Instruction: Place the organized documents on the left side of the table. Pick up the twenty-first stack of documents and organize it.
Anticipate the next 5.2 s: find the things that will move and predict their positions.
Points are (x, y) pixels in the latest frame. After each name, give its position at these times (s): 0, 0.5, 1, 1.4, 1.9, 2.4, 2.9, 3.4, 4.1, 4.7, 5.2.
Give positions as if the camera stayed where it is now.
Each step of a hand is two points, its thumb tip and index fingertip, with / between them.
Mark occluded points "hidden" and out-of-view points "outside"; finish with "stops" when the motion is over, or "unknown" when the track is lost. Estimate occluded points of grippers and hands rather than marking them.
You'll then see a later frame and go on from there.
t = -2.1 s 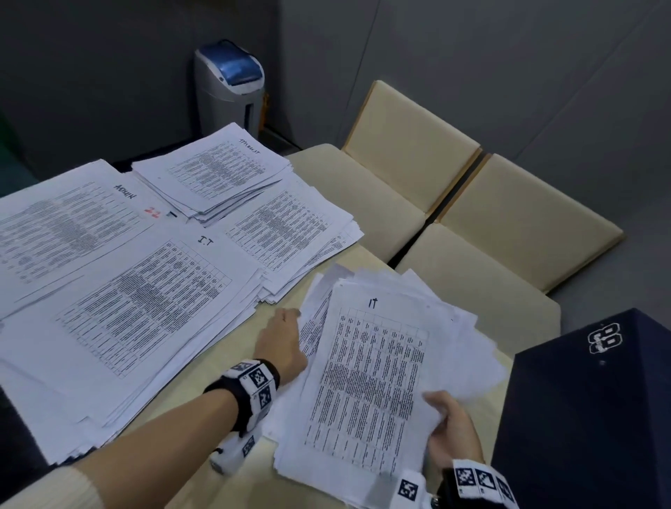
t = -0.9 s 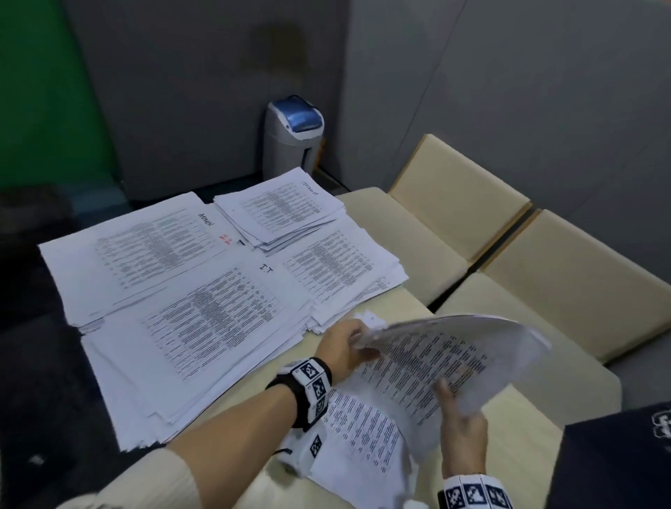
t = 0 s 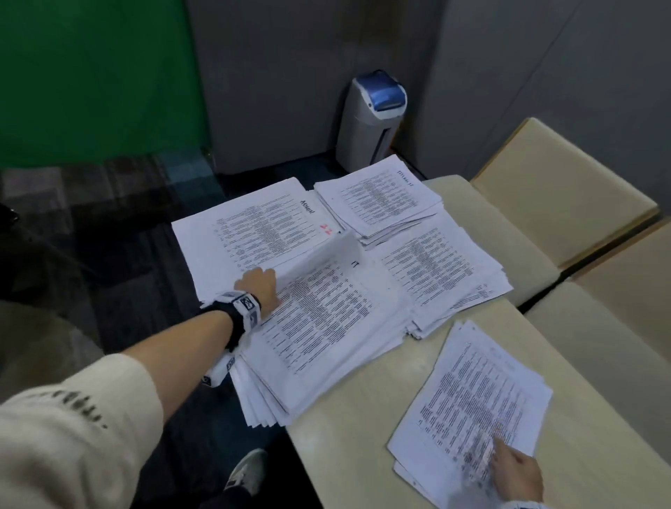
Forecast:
printed sheets with faint task heading: (474, 411) (480, 419) (497, 430) (508, 442) (539, 475) (584, 479) (585, 402) (439, 256) (377, 194) stops
printed sheet marked IT LOGS: hidden hidden hidden hidden hidden (440, 420) (464, 368) (464, 368) (464, 368) (482, 406) (499, 445)
left hand: (280, 297)/(270, 285) (428, 359)/(421, 348) (453, 367)/(443, 384) (452, 371)/(443, 378) (471, 387)/(461, 399) (458, 378)/(434, 355) (459, 366)/(439, 349) unknown
right hand: (492, 431)/(487, 451) (519, 461)/(531, 477) (523, 459)/(528, 457) (530, 474)/(531, 470) outside (607, 476)/(613, 498) (586, 375)/(613, 391) unknown

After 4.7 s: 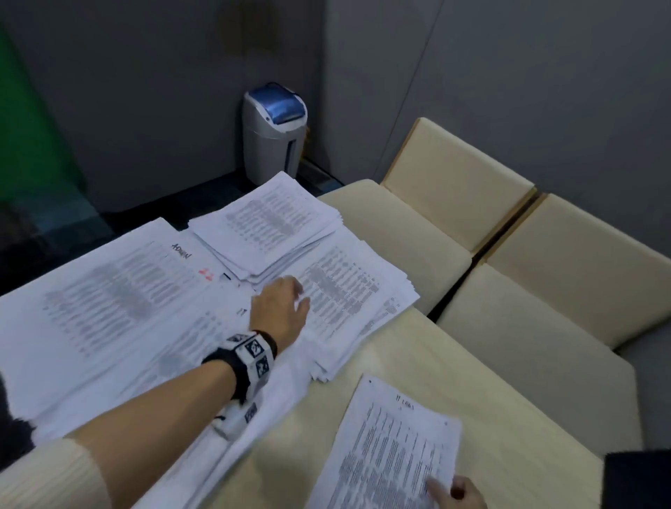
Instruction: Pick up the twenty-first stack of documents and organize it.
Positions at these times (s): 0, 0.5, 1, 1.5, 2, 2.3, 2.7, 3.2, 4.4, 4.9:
printed sheet marked IT LOGS: (394, 446) (414, 490) (209, 395) (193, 384) (202, 391) hidden hidden hidden hidden hidden
IT document stack: (199, 388) (199, 388) (199, 388) (199, 388) (203, 407) (269, 409) (506, 449) outside (469, 443) (481, 445)

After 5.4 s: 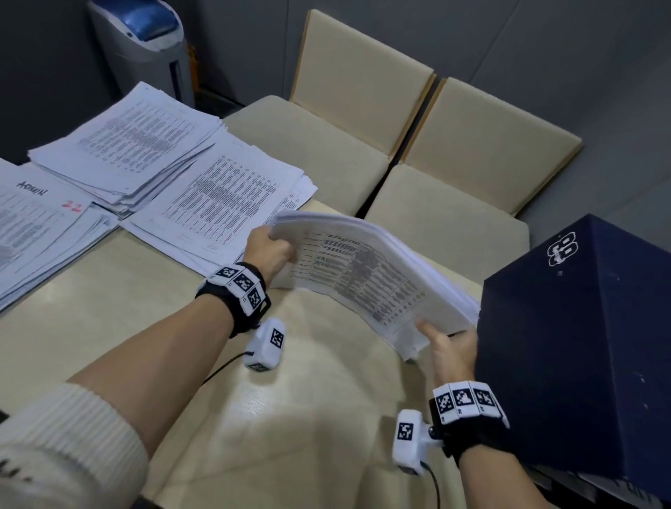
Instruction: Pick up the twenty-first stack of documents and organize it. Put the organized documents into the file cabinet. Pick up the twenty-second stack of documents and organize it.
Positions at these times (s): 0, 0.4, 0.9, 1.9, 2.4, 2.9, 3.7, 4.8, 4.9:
IT document stack: (362, 275) (369, 276) (357, 286) (469, 499) outside outside outside hidden hidden
left hand: (293, 262)/(300, 245) (316, 253)/(308, 234) (300, 267)/(294, 250) (407, 373)/(404, 369) outside outside outside (264, 467)/(252, 492) (256, 449)/(245, 474)
right hand: (416, 322)/(443, 297) (439, 321)/(457, 271) (430, 328)/(449, 304) outside outside outside outside (611, 496)/(609, 492) (603, 493)/(611, 495)

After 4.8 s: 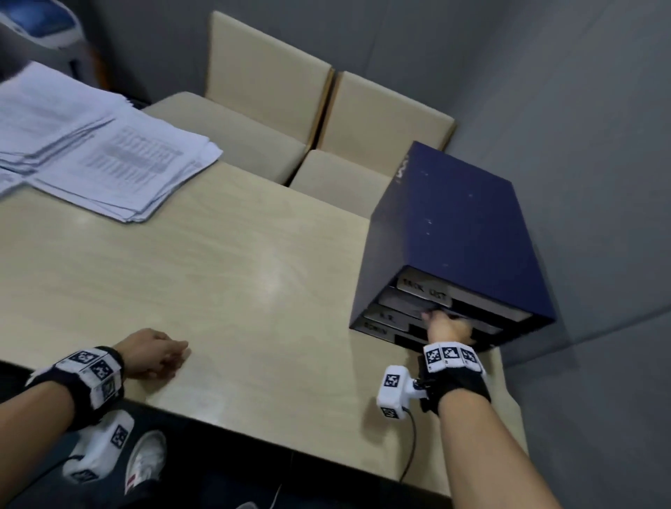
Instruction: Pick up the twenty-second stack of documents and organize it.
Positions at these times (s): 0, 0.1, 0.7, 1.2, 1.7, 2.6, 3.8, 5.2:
HR document stack: (128, 163) (128, 163) (128, 163) (131, 157) (145, 160) (155, 121) (157, 151) (198, 170)
left hand: (184, 347)/(173, 360) (176, 334)/(165, 346) (100, 189)/(92, 196) (89, 164)/(82, 154) (96, 157)/(87, 154) (120, 82)/(122, 74) (95, 146)/(100, 119) (148, 133)/(160, 143)
right hand: (436, 314)/(440, 318) (430, 312)/(440, 319) (204, 238)/(199, 235) (162, 170)/(175, 189) (171, 170)/(183, 167) (175, 129)/(189, 120) (203, 173)/(219, 160) (244, 187)/(251, 186)

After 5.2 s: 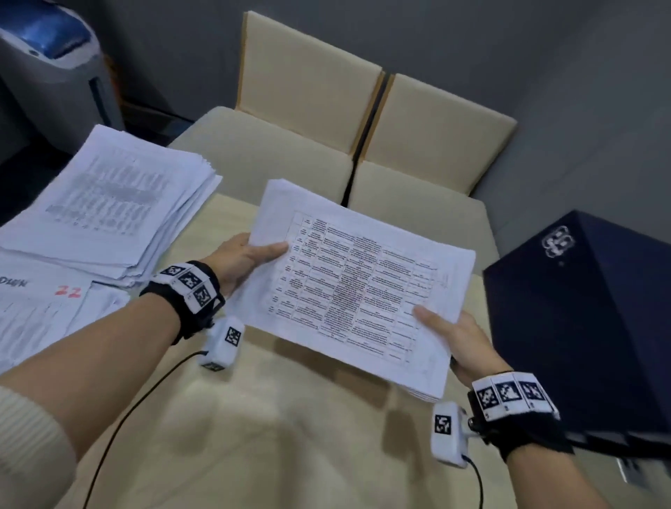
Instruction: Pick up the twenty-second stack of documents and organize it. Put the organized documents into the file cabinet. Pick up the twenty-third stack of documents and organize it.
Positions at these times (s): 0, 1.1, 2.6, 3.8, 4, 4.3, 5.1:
HR document stack: (351, 289) outside outside hidden hidden hidden hidden
document stack marked ADMIN 22: (42, 315) (42, 315) (42, 315) (42, 315) (42, 315) (42, 315) (16, 398)
left hand: (289, 250)/(292, 251) outside (435, 507)/outside (258, 418)/(256, 422) (117, 389)/(120, 395) outside outside
right hand: (416, 312)/(411, 300) outside outside (445, 422)/(444, 429) (328, 393)/(321, 389) (142, 349)/(137, 353) (49, 366)/(100, 354)

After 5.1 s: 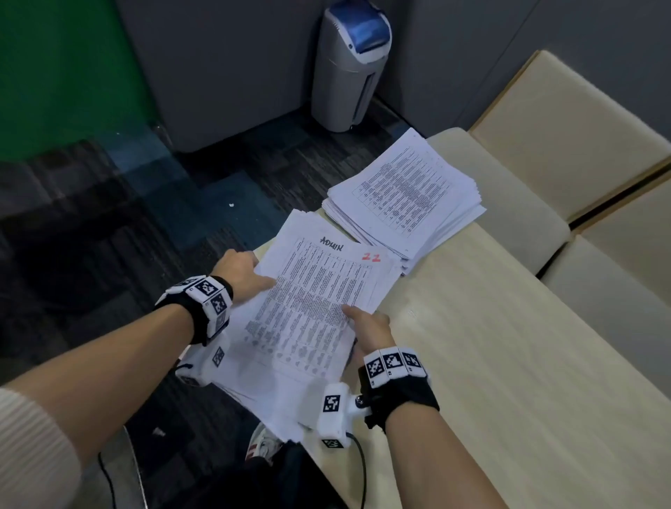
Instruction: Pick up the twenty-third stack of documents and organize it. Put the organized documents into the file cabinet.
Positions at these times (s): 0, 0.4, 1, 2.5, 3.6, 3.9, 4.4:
document stack marked ADMIN 22: (304, 313) (414, 369) outside (637, 401) outside outside outside
left hand: (274, 282)/(256, 273) (381, 345)/(370, 323) outside (562, 352)/(549, 326) outside outside outside
right hand: (343, 308)/(362, 315) (456, 366)/(458, 347) outside (669, 467)/outside outside outside outside

